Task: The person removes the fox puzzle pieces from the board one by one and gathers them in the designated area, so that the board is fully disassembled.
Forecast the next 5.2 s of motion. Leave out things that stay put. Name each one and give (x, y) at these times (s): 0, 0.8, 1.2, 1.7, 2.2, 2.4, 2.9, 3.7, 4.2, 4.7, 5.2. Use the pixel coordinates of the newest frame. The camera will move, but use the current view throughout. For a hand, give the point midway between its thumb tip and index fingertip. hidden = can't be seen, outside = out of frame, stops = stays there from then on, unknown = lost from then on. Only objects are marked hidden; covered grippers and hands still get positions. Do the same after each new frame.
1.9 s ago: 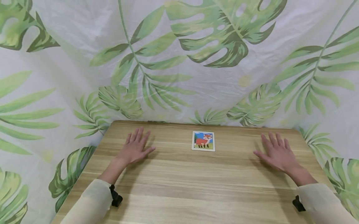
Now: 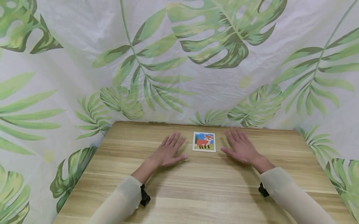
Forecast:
left hand: (179, 146) (190, 149) (194, 151) unknown
right hand: (217, 139) (206, 137) (202, 134) (200, 132) (197, 133) (196, 133) (194, 134) (192, 134) stops

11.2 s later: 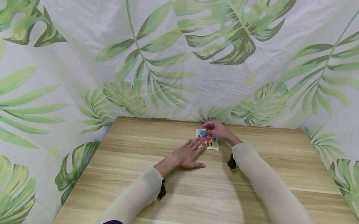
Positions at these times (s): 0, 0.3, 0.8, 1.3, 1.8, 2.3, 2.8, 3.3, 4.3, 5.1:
blue and green corner puzzle piece: (203, 133) (206, 132) (215, 133) (225, 135) (233, 136) (236, 138) (236, 138) (235, 138) (236, 140) hidden
right hand: (196, 130) (200, 129) (208, 130) (218, 133) (226, 134) (229, 136) (229, 136) (229, 136) (215, 131) (204, 133)

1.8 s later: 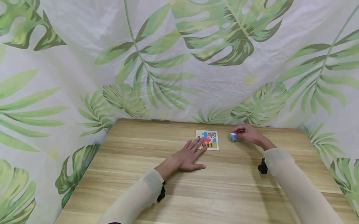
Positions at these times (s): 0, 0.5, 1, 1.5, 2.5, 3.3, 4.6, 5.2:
right hand: (225, 134) (228, 136) (229, 136) (229, 136) (215, 132) (204, 133) (198, 133) (198, 134)

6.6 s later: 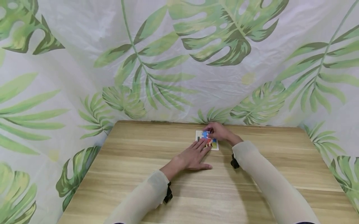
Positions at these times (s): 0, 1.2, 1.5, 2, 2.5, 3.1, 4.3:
blue sky edge puzzle piece: (206, 134) (206, 133) (208, 133) (212, 132) (219, 133) (229, 134) (244, 138)
right hand: (198, 133) (200, 131) (200, 131) (204, 130) (212, 131) (222, 133) (236, 137)

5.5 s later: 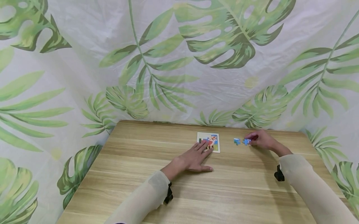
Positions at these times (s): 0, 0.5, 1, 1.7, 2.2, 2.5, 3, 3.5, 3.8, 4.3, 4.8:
right hand: (239, 141) (239, 141) (237, 137) (223, 136) (215, 134) (211, 135) (207, 136) stops

